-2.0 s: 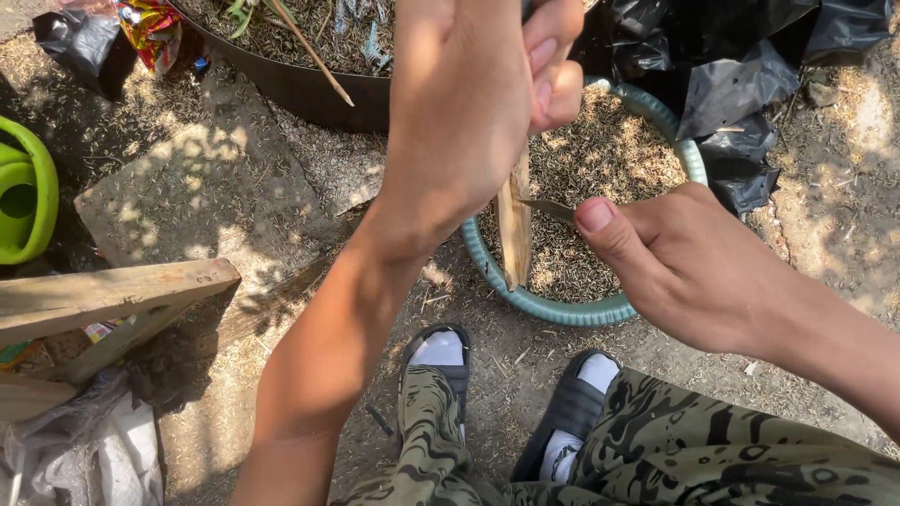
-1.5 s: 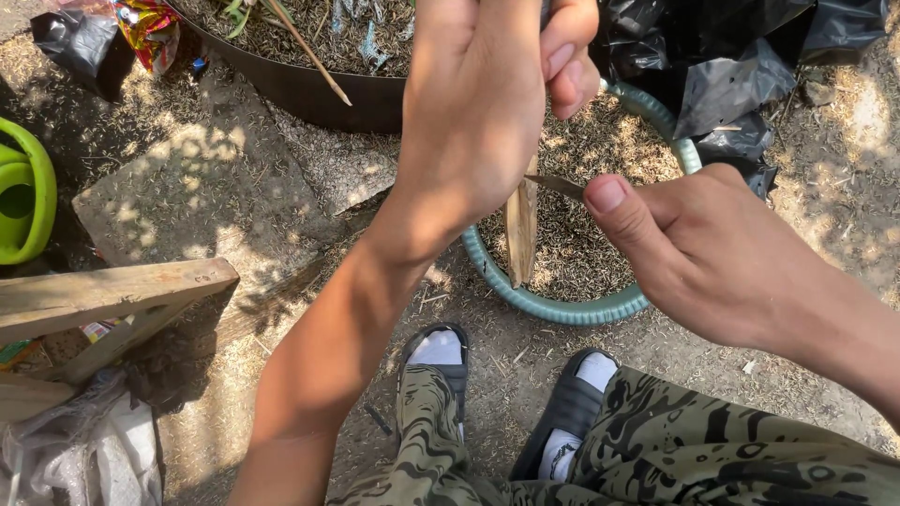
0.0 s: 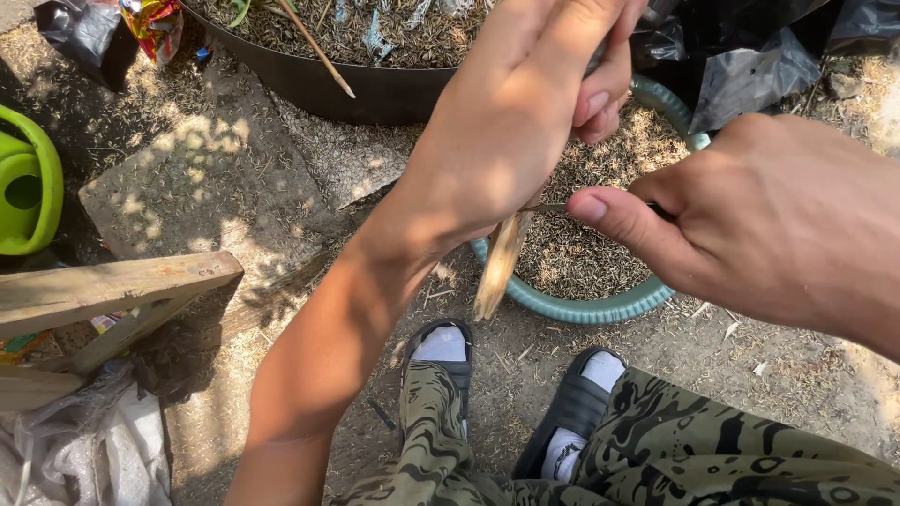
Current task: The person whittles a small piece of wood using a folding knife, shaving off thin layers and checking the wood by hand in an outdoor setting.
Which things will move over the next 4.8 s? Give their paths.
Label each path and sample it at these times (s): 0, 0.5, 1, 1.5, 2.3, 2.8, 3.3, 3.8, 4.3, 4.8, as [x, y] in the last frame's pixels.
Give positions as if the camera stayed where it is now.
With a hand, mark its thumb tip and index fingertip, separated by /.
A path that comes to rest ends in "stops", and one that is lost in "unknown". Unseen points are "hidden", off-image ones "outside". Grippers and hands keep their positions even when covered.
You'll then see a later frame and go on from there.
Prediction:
wooden stick with black taped grip: [512, 232] [516, 223] [509, 234] [508, 239] [505, 240] [531, 121] [523, 130] [509, 131] [501, 263] [513, 263]
knife with black handle: [626, 207] [565, 249] [632, 211] [630, 210] [623, 203] [546, 298] [679, 206] [641, 199] [674, 221] [756, 214]
left hand: outside/[611, 60] outside/[573, 64] outside/[579, 68] outside/[608, 75] outside/[593, 86] outside/[553, 78] outside/[534, 67] outside/[476, 43] [434, 236]/[465, 248] [543, 275]/[552, 252]
right hand: [587, 221]/[673, 259] [595, 250]/[708, 294] [616, 238]/[696, 255] [611, 246]/[699, 233] [584, 222]/[685, 262] [573, 275]/[673, 312] [613, 213]/[665, 246] [563, 258]/[609, 232] [639, 216]/[676, 212] [690, 256]/[780, 228]

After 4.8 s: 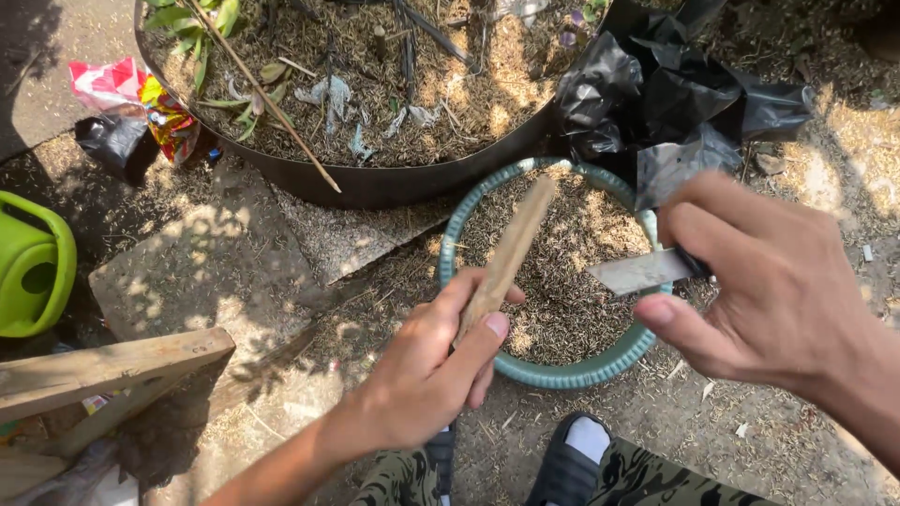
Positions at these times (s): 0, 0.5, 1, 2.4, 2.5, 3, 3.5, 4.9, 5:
wooden stick with black taped grip: [482, 309] [512, 312] [504, 306] [499, 298] [499, 298] [492, 294] [493, 295] [495, 287] [496, 288]
knife with black handle: [672, 264] [619, 311] [608, 307] [590, 301] [593, 303] [588, 297] stops
left hand: [504, 317]/[517, 301] [531, 337]/[530, 285] [530, 327]/[531, 276] [516, 312]/[516, 276] [518, 313]/[517, 274] [513, 301]/[510, 273] [514, 297]/[516, 289] stops
right hand: [625, 300]/[695, 275] [563, 333]/[657, 331] [554, 330]/[642, 322] [545, 324]/[630, 322] [545, 325]/[630, 321] [546, 316]/[625, 315] [547, 312]/[618, 313] stops

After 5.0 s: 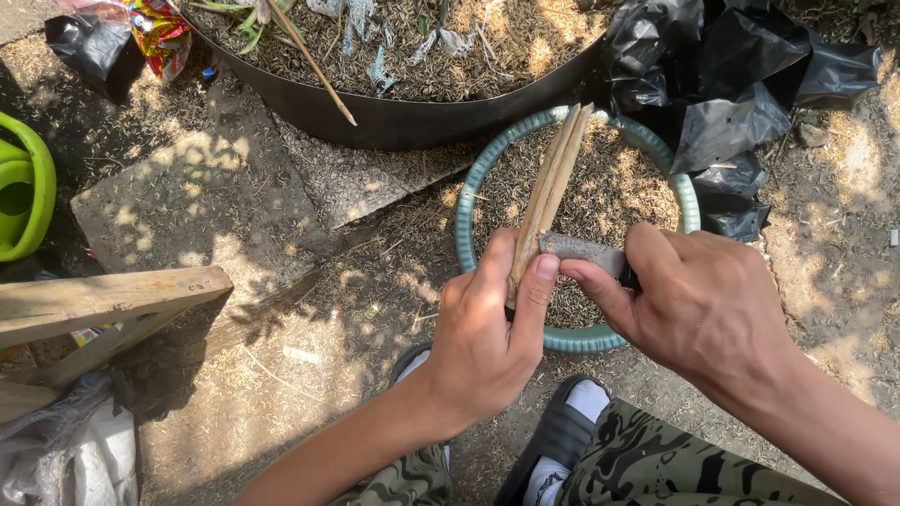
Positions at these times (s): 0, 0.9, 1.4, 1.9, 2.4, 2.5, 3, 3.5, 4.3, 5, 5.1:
wooden stick with black taped grip: [527, 253] [524, 254] [522, 245] [523, 245] [524, 242] [522, 241] [524, 239] [522, 237] [521, 233] [519, 249] [519, 249]
knife with black handle: [619, 263] [613, 263] [614, 257] [616, 251] [609, 255] [609, 255] [615, 244] [608, 248] [612, 239] [613, 256] [612, 256]
left hand: [551, 261]/[548, 249] [545, 261]/[549, 235] [546, 256]/[543, 247] [547, 250]/[544, 259] [543, 252]/[548, 247] [542, 251]/[548, 245] [545, 241]/[551, 235] [541, 247]/[545, 237] [545, 239]/[545, 228] [541, 252]/[544, 197] [546, 250]/[551, 192]
right hand: [576, 277]/[651, 285] [572, 275]/[646, 288] [570, 272]/[643, 283] [569, 266]/[642, 278] [568, 268]/[643, 284] [566, 268]/[642, 282] [569, 255]/[641, 272] [568, 263]/[643, 280] [565, 250]/[641, 269] [569, 274]/[651, 281] [569, 274]/[651, 282]

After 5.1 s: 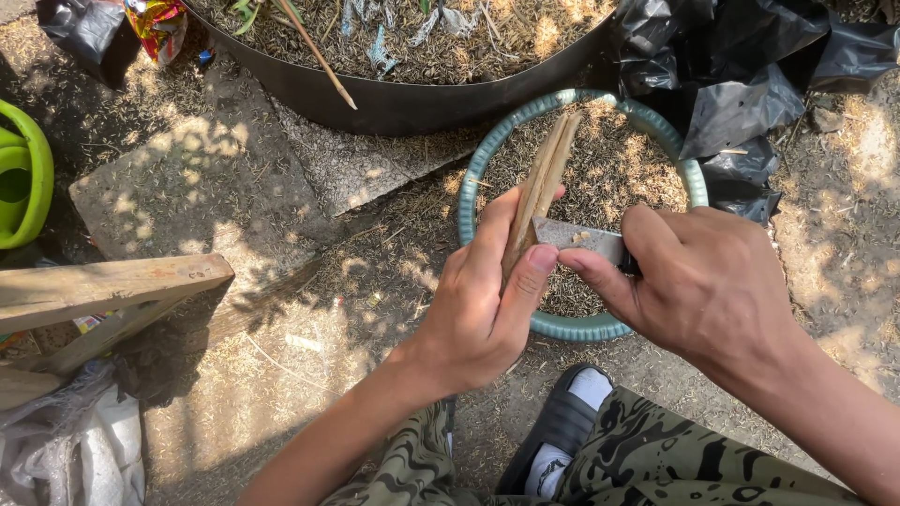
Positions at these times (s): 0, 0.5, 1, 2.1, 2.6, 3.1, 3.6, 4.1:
knife with black handle: [616, 249] [616, 237] [612, 244] [611, 240] [608, 246] [607, 237] [603, 241] [609, 231]
left hand: [547, 244]/[552, 183] [548, 238]/[549, 204] [544, 240]/[551, 196] [544, 238]/[548, 214] [542, 242]/[550, 193] [542, 240]/[549, 227] [536, 239]/[544, 227] [539, 226]/[539, 238]
right hand: [571, 268]/[656, 274] [570, 252]/[648, 263] [569, 264]/[649, 271] [568, 255]/[643, 263] [569, 266]/[650, 273] [567, 257]/[647, 265] [564, 259]/[645, 269] [566, 247]/[644, 261]

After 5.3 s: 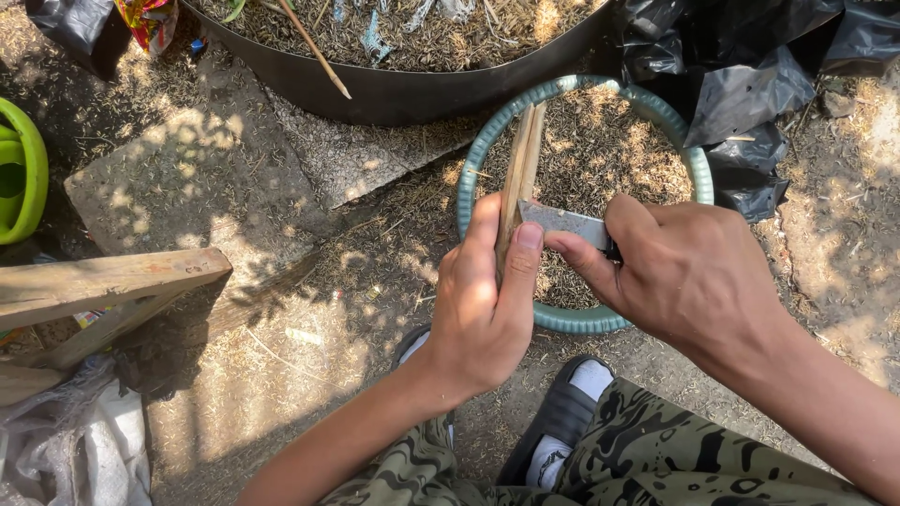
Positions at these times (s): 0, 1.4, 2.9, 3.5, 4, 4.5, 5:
wooden stick with black taped grip: [508, 226] [509, 227] [506, 226] [507, 225] [505, 221] [504, 207] [502, 197]
knife with black handle: [600, 235] [601, 236] [595, 230] [602, 225] [601, 217] [601, 196] [603, 182]
left hand: [530, 226]/[540, 211] [535, 227]/[544, 221] [529, 218]/[533, 197] [536, 212]/[535, 228] [534, 199]/[531, 219] [537, 180]/[540, 199] [538, 166]/[529, 223]
right hand: [561, 250]/[643, 262] [562, 250]/[643, 262] [561, 242]/[635, 262] [562, 233]/[635, 255] [561, 222]/[634, 246] [564, 206]/[636, 236] [567, 189]/[636, 222]

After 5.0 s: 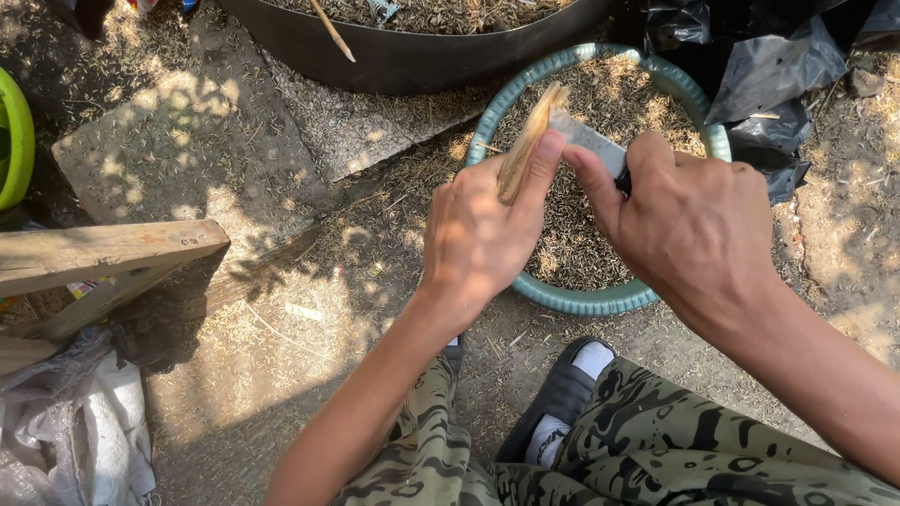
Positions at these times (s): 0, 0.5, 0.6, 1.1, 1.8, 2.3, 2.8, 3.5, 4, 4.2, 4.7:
wooden stick with black taped grip: [512, 176] [519, 179] [519, 178] [510, 189] [515, 190] [515, 188] [514, 196] [519, 199] [514, 203] stops
knife with black handle: [619, 162] [620, 179] [615, 189] [609, 196] [618, 190] stops
left hand: [553, 142]/[538, 204] [551, 160]/[539, 137] [550, 165]/[542, 144] [543, 178]/[546, 113] [557, 174]/[545, 139] [554, 180]/[555, 149] [553, 175]/[541, 177] [548, 185]/[541, 169] [553, 173]/[543, 198] [547, 176]/[539, 198] [538, 196]/[534, 166]
right hand: [580, 169]/[651, 205] [575, 182]/[650, 216] [574, 193]/[649, 223] [567, 209]/[647, 228] [573, 200]/[649, 223] stops

